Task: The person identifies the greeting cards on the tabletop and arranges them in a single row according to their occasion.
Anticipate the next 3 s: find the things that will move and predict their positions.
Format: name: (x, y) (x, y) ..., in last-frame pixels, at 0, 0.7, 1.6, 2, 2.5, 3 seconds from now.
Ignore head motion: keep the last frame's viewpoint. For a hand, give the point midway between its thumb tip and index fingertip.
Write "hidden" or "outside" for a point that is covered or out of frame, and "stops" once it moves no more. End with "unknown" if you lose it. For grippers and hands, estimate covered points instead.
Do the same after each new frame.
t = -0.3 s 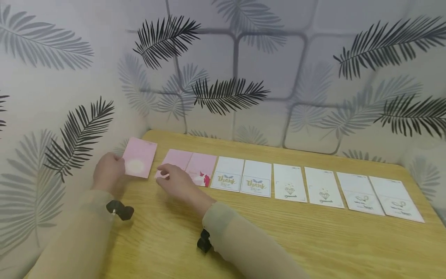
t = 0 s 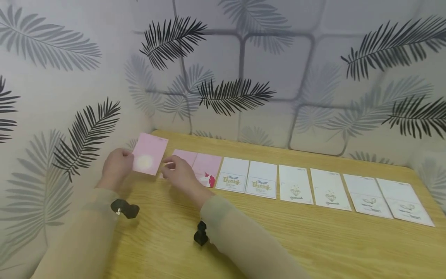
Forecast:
left hand: (138, 154) (146, 153) (145, 157) (144, 160) stops
right hand: (168, 163) (171, 165) (168, 165) (167, 169) (163, 176) (164, 178)

